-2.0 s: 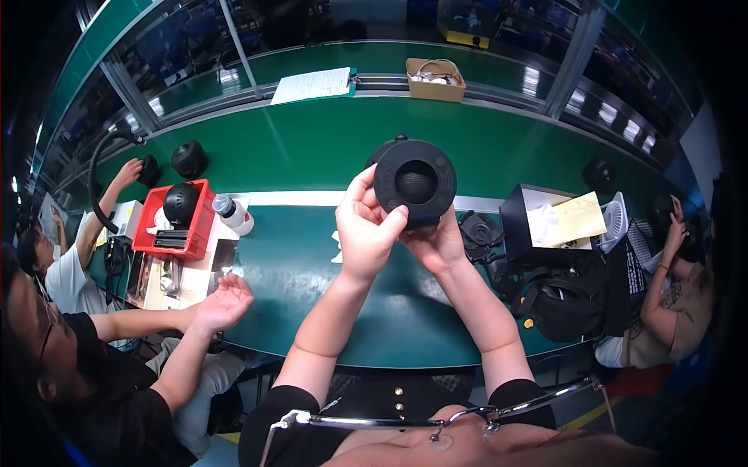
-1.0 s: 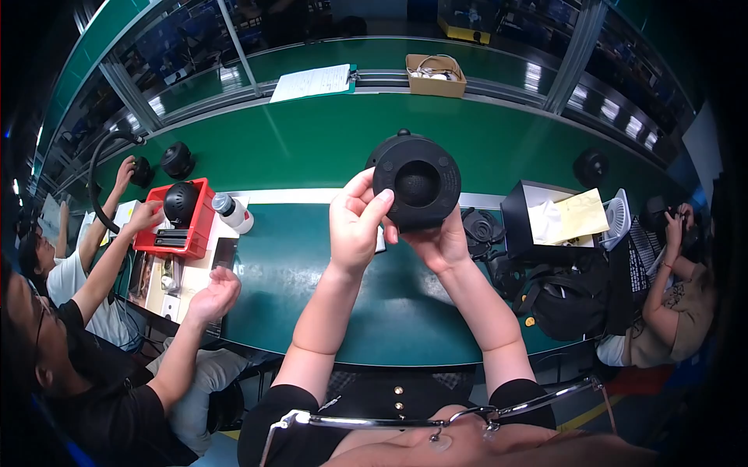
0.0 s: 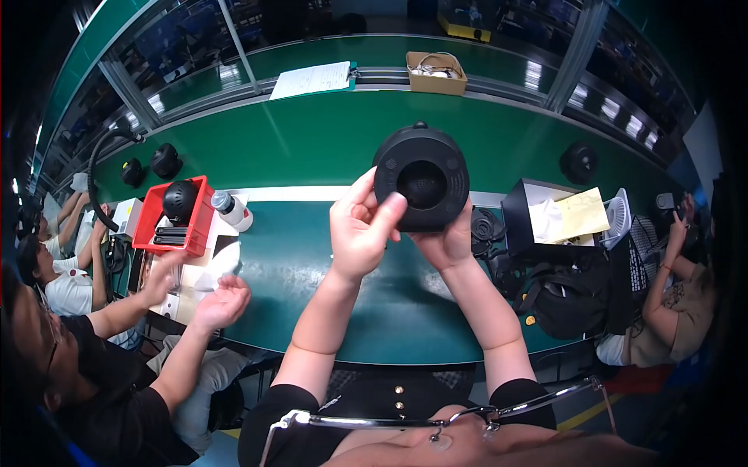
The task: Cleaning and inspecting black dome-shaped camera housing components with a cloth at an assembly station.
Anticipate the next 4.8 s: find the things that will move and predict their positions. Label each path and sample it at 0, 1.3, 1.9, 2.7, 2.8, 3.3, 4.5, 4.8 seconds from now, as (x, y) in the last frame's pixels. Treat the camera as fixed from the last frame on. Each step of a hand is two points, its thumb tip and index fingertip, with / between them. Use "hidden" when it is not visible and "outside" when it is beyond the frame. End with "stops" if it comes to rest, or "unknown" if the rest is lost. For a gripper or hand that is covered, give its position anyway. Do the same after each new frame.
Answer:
black dome-shaped housing with ring base: (421, 179) (409, 166) (420, 168) (381, 176) (381, 175) (402, 162) (379, 160) (375, 135)
left hand: (397, 194)/(396, 163) (375, 181)/(382, 168) (398, 191)/(401, 174) (375, 182)/(388, 170) (377, 184)/(388, 169) (386, 177)/(393, 162) (336, 159)/(335, 149) (344, 175)/(340, 169)
right hand: (472, 186)/(421, 168) (450, 188)/(456, 145) (443, 195)/(463, 162) (442, 211)/(439, 191) (439, 212)/(438, 193) (424, 207)/(441, 172) (416, 155)/(415, 135) (385, 162)/(381, 128)

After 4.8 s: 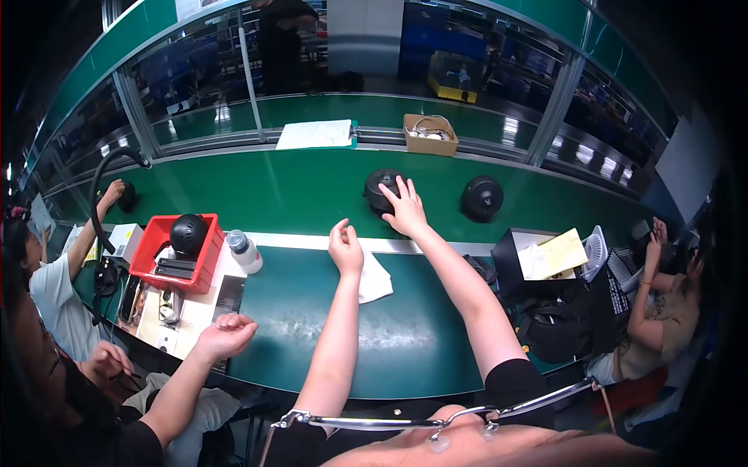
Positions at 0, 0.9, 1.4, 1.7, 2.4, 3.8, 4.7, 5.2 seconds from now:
black dome-shaped housing with ring base: (385, 191) (356, 189) stops
black dome-shaped housing with ring base: (482, 198) (418, 229) (417, 239) (401, 229) (395, 227) (428, 217) (452, 221) (446, 231)
left hand: (346, 228)/(343, 222) (413, 236)/(392, 214) (379, 224)/(394, 223) (353, 217)/(380, 216) (359, 219)/(386, 214) (395, 218)/(394, 202) (436, 262)/(421, 210) (442, 268)/(419, 200)
right hand: (383, 217)/(381, 186) (434, 226)/(445, 207) (450, 220)/(428, 227) (429, 237)/(432, 235) (422, 248)/(435, 209) (439, 239)/(438, 205) (425, 255)/(474, 213) (433, 249)/(472, 236)

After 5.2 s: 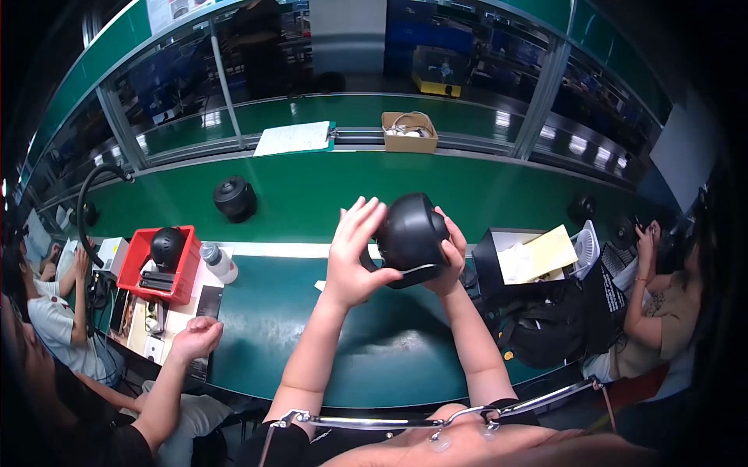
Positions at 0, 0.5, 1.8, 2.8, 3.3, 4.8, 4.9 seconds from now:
black dome-shaped housing with ring base: (411, 238) (362, 226) (340, 240) (358, 242) (349, 223) (369, 203) (384, 198)
left hand: (409, 277)/(384, 206) (394, 250)/(395, 224) (376, 230)/(370, 221) (343, 211)/(364, 226) (333, 214)/(323, 196) (303, 167)/(319, 180) (286, 185)/(293, 179)
right hand: (405, 255)/(443, 242) (403, 251)/(440, 212) (418, 243)/(414, 216) (405, 251)/(401, 226) (399, 232)/(412, 199) (401, 209)/(428, 179) (412, 203)/(434, 171)

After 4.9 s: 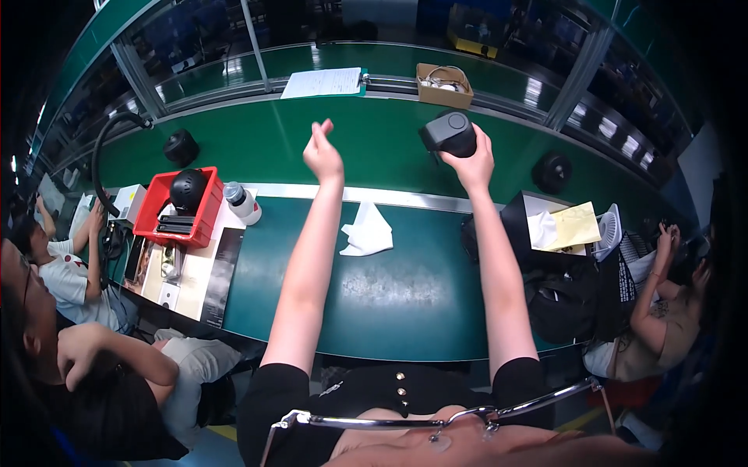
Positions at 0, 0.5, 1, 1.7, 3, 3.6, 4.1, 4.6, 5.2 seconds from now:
black dome-shaped housing with ring base: (449, 137) (435, 151) (310, 136) stops
black dome-shaped housing with ring base: (552, 172) (552, 172) (537, 168) (416, 178) (412, 164) (427, 170) (419, 176) (433, 171) (429, 162)
left hand: (317, 126)/(324, 120) (351, 179)/(346, 172) (356, 181)/(354, 175) (419, 198)/(387, 159) (326, 159)/(359, 149) (385, 169)/(372, 149) (371, 160)/(366, 141) (375, 165)/(365, 154) (370, 164)/(372, 145)
right hand: (447, 155)/(472, 125) (431, 171)/(437, 139) (528, 155)/(562, 152) (418, 182)/(444, 148) (412, 191)/(418, 186) (413, 214)/(434, 144) (421, 209)/(423, 151) (466, 192)/(438, 147) (433, 201)/(437, 149)

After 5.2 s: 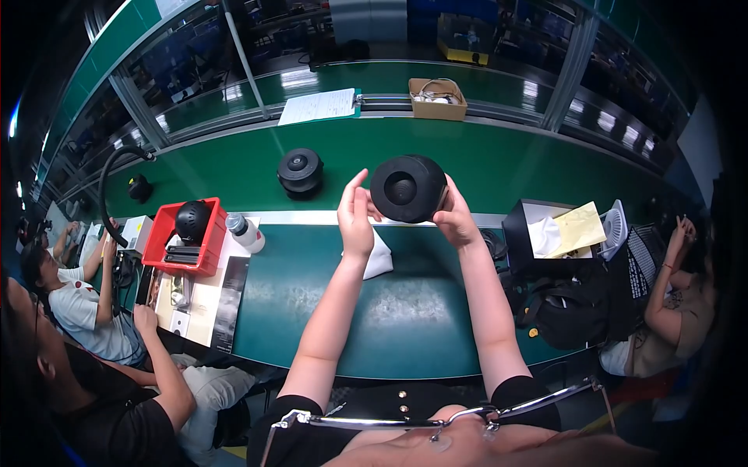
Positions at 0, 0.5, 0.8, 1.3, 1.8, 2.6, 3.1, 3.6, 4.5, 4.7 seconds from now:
black dome-shaped housing with ring base: (408, 188) (406, 190) (404, 188) (423, 178) (429, 183) (432, 177) (434, 181) (434, 172) (422, 195) (424, 198)
white cleaning cloth: (376, 256) (376, 256) (376, 256) (374, 248) (422, 168) (404, 249) stops
left hand: (365, 188)/(366, 169) (410, 220)/(375, 166) (405, 221)/(363, 162) (372, 266)/(381, 259) (434, 190)/(418, 140) (367, 174)/(350, 152) (397, 145)/(374, 129) (371, 149)/(363, 137) (433, 234)/(410, 174) (437, 239)/(418, 179)
right hand: (430, 220)/(431, 167) (411, 233)/(426, 171) (403, 227)/(427, 166) (440, 202)/(444, 168) (440, 197)/(434, 170) (459, 198)/(445, 169) (432, 202)/(453, 165) (435, 194)/(459, 155) (423, 238)/(428, 186) (426, 236)/(424, 191)

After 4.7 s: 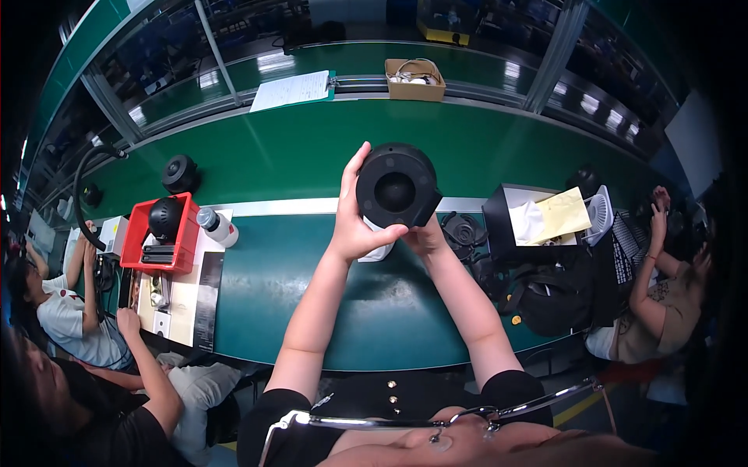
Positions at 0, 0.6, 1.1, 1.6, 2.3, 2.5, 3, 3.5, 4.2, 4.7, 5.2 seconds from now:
black dome-shaped housing with ring base: (397, 186) (379, 197) (379, 195) (377, 202) (376, 189) (394, 182) (410, 175) (385, 182) (407, 131) (383, 146) (383, 146)
black dome-shaped housing with ring base: (583, 181) (583, 181) (583, 181) (583, 181) (583, 181) (583, 181) (583, 181) (583, 181) (583, 181) (583, 181) (455, 167)
left hand: (411, 230)/(389, 166) (393, 225)/(361, 175) (388, 210)/(368, 164) (385, 191)/(358, 196) (385, 200)/(366, 159) (408, 227)/(389, 158) (401, 214)/(371, 154) (360, 182)/(347, 147) (292, 170)/(278, 147) (279, 173)/(269, 152) (365, 169)/(360, 150)
right hand: (400, 225)/(397, 177) (389, 232)/(385, 177) (398, 218)/(390, 179) (400, 222)/(391, 183) (402, 217)/(404, 168) (404, 218)/(428, 153) (428, 217)/(433, 153) (383, 228)/(433, 165) (401, 149)/(444, 114) (481, 135)/(511, 128) (472, 158)/(472, 134)

